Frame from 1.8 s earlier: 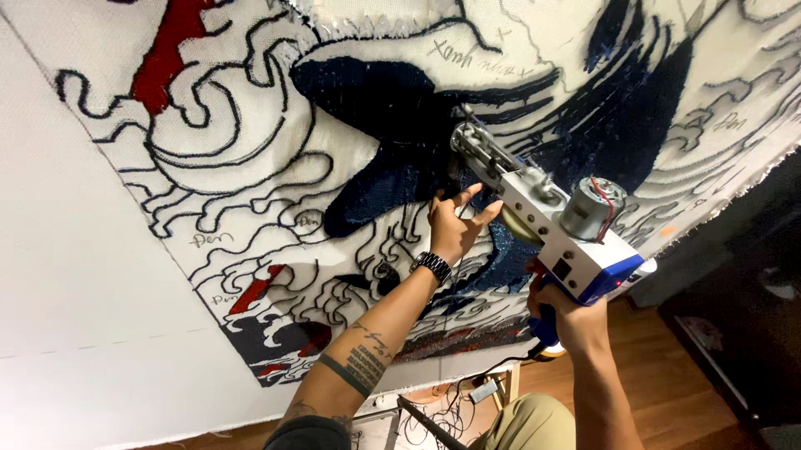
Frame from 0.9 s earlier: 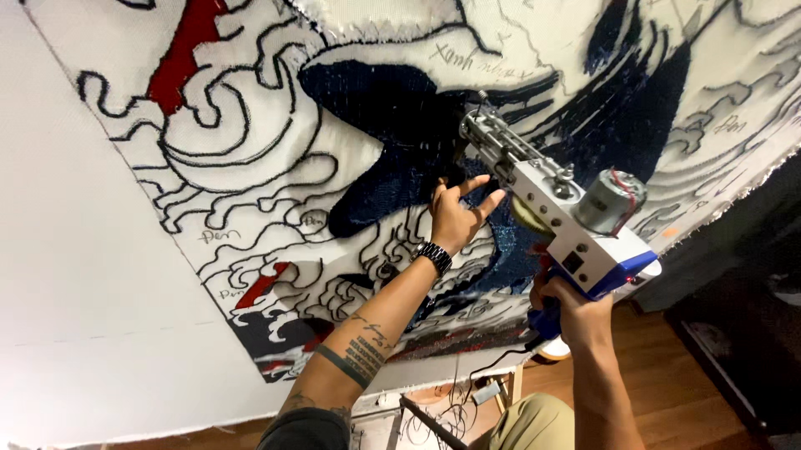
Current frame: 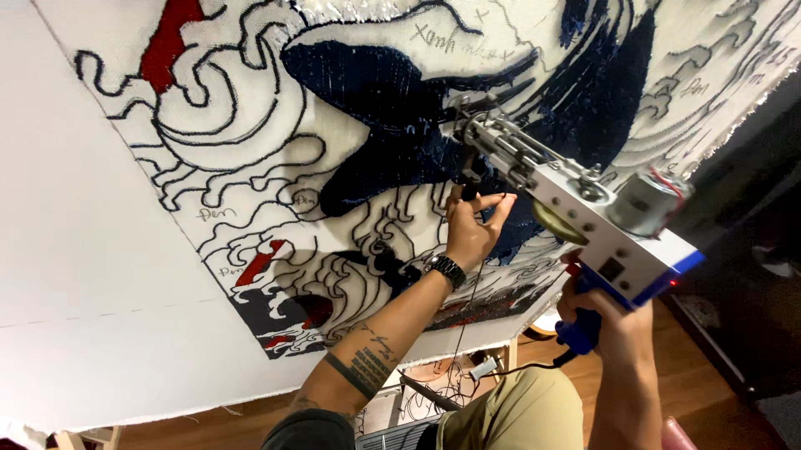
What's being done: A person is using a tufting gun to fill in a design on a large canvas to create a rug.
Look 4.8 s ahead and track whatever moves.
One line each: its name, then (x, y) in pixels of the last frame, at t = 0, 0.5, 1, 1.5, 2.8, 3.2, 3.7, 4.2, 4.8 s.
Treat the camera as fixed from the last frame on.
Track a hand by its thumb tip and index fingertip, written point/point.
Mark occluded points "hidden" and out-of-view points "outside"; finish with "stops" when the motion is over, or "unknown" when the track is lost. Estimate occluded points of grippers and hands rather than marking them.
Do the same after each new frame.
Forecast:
white and blue tufting gun: (583, 221) (566, 207) (547, 189) (524, 188) (584, 220) (569, 208) (548, 205) (525, 195) (527, 187)
left hand: (510, 200)/(513, 197) (502, 200)/(498, 196) (493, 183)/(485, 174) (480, 173)/(462, 159) (513, 198)/(508, 196) (506, 201)/(501, 200) (501, 193)/(496, 196) (482, 184)/(476, 183) (482, 177)/(462, 158)
right hand: (574, 299)/(572, 265) (546, 275)/(551, 258) (532, 257)/(530, 240) (508, 249)/(503, 239) (564, 294)/(562, 271) (552, 284)/(552, 261) (532, 272)/(533, 256) (513, 259)/(513, 267) (499, 242)/(507, 247)

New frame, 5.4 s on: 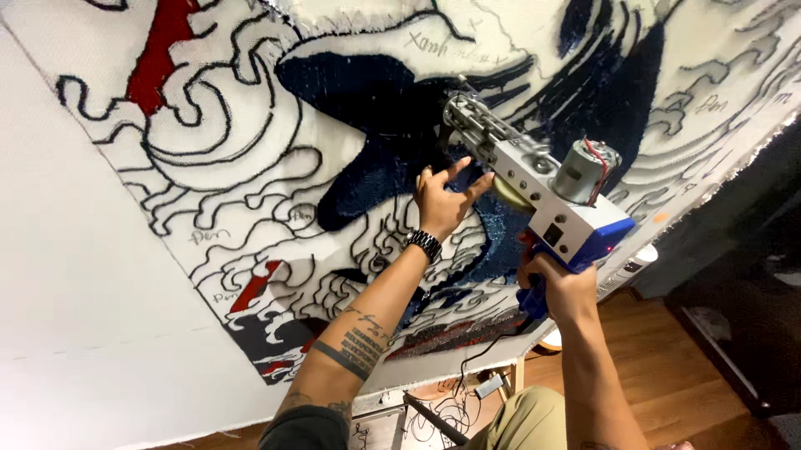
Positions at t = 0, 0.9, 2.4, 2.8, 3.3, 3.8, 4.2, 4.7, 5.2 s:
white and blue tufting gun: (541, 198) (539, 201) (621, 261) (632, 277) (606, 287) (562, 299) (523, 321) (514, 350) (529, 356)
left hand: (490, 186)/(464, 164) (489, 179)/(471, 162) (469, 143)/(462, 139) (439, 195)/(445, 147) (500, 261)/(500, 257) (480, 296)/(472, 286) (459, 321)/(452, 313) (448, 366)/(442, 357) (426, 337)/(441, 342)
right hand: (523, 260)/(525, 260) (530, 279)/(537, 299) (616, 351)/(611, 305) (626, 371)/(609, 327) (616, 373)/(588, 323) (607, 350)/(571, 340) (546, 370)/(554, 350) (545, 391)/(550, 407) (539, 404)/(559, 384)

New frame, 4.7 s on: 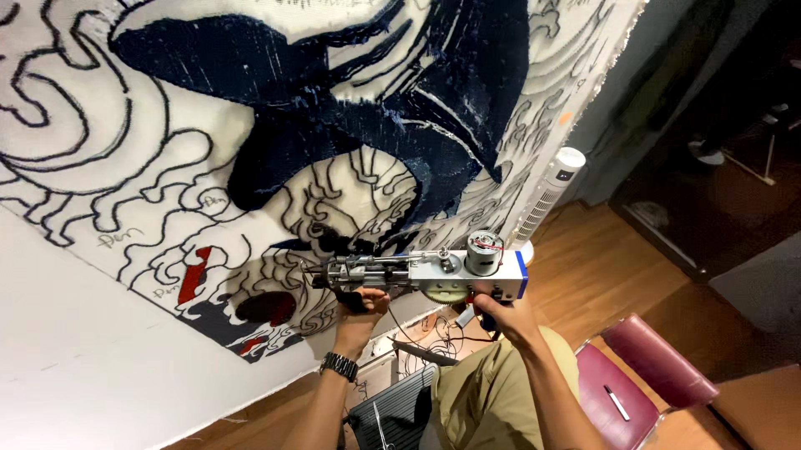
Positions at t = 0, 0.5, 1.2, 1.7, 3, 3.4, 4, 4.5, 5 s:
white and blue tufting gun: (444, 271) (460, 273) (474, 262) (472, 256) (490, 241) (490, 218) (478, 147) (465, 142) (461, 145)
left hand: (394, 300)/(387, 293) (368, 280)/(384, 281) (401, 277)/(391, 274) (396, 269)/(393, 264) (387, 248)/(369, 252) (385, 185)/(367, 222) (381, 152)/(366, 167) (373, 154)/(361, 165) (371, 154)/(358, 164)
right hand: (469, 297)/(477, 310) (470, 310)/(488, 290) (484, 312)/(503, 303) (489, 293)/(502, 296) (545, 270)/(494, 271) (484, 273)/(492, 293) (467, 204)/(465, 195) (458, 200)/(455, 188) (450, 200)/(449, 196)

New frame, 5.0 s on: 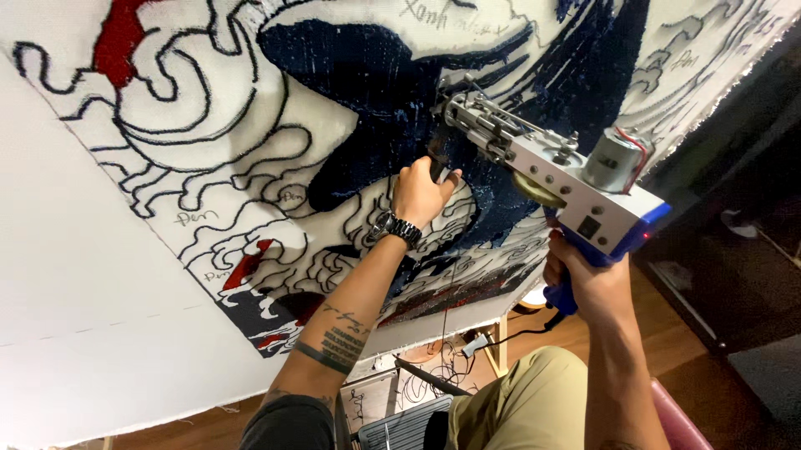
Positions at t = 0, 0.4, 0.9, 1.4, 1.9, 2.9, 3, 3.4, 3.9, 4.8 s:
white and blue tufting gun: (563, 183) (564, 184) (571, 187) (567, 183) (546, 169) (517, 176) (513, 177) (523, 174) (517, 179) (528, 159)
left hand: (458, 174)/(440, 181) (457, 171)/(438, 181) (456, 172)/(438, 184) (459, 173)/(438, 184) (434, 157)/(422, 159) (410, 137)/(399, 141) (407, 138)/(399, 135) (413, 140)/(402, 140) (405, 136)/(396, 139) (406, 124)/(400, 121)
right hand: (547, 237)/(545, 233) (552, 240)/(549, 232) (556, 244)/(554, 237) (555, 237)/(552, 231) (532, 214)/(528, 238) (504, 246)/(509, 254) (508, 243)/(506, 256) (499, 224)/(507, 238) (489, 233)/(497, 252) (501, 215)/(512, 239)

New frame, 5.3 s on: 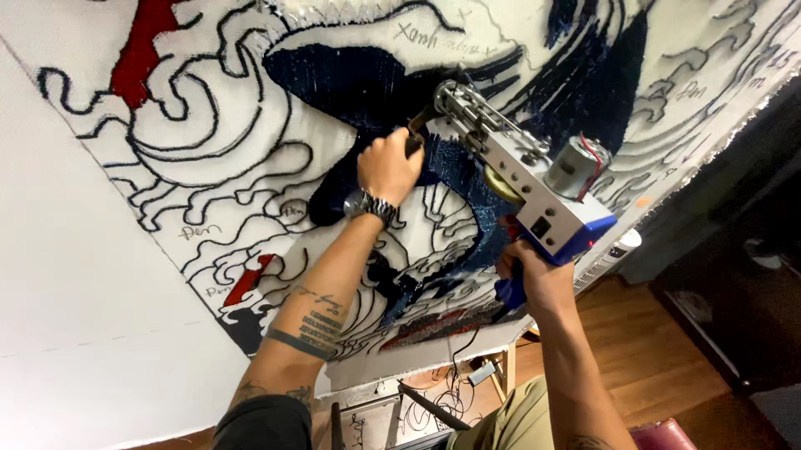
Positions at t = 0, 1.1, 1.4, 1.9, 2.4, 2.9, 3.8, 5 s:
white and blue tufting gun: (529, 186) (589, 234) (566, 216) (554, 207) (536, 194) (534, 192) (550, 181) (575, 209)
left hand: (416, 149)/(410, 150) (506, 220)/(498, 215) (490, 208)/(481, 205) (482, 202)/(475, 200) (472, 198)/(467, 191) (474, 190)/(451, 169) (480, 171)/(473, 160) (508, 203)/(499, 200)
right hand: (505, 239)/(517, 248) (572, 300)/(571, 288) (547, 279)/(547, 267) (537, 271)/(538, 263) (517, 254)/(520, 258) (510, 248)/(509, 244) (519, 238)/(522, 234) (554, 275)/(556, 258)

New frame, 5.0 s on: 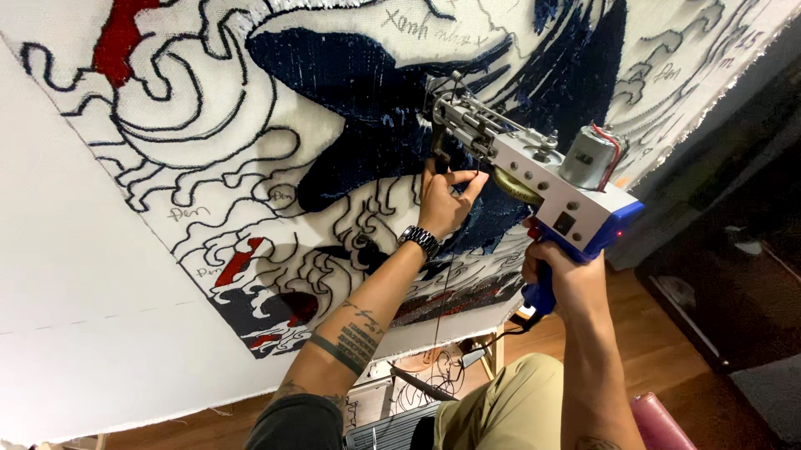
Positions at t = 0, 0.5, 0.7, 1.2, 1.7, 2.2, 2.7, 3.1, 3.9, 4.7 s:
white and blue tufting gun: (549, 185) (538, 183) (529, 177) (492, 179) (522, 170) (510, 174) (561, 202) (549, 196) (527, 186) (505, 178)
left hand: (488, 181)/(481, 178) (482, 185)/(478, 185) (476, 179)/(471, 175) (459, 171)/(451, 158) (466, 165)/(444, 148) (429, 158)/(424, 168) (415, 126)/(418, 94) (415, 136)/(421, 107) (413, 138)/(414, 108) (428, 165)/(423, 162)
right hand: (527, 246)/(529, 230) (519, 241)/(520, 230) (513, 241)/(512, 233) (505, 246)/(512, 234) (501, 230)/(494, 213) (493, 240)/(512, 228) (542, 263)/(547, 279) (534, 255)/(534, 240) (518, 247)/(516, 245) (489, 242)/(491, 252)

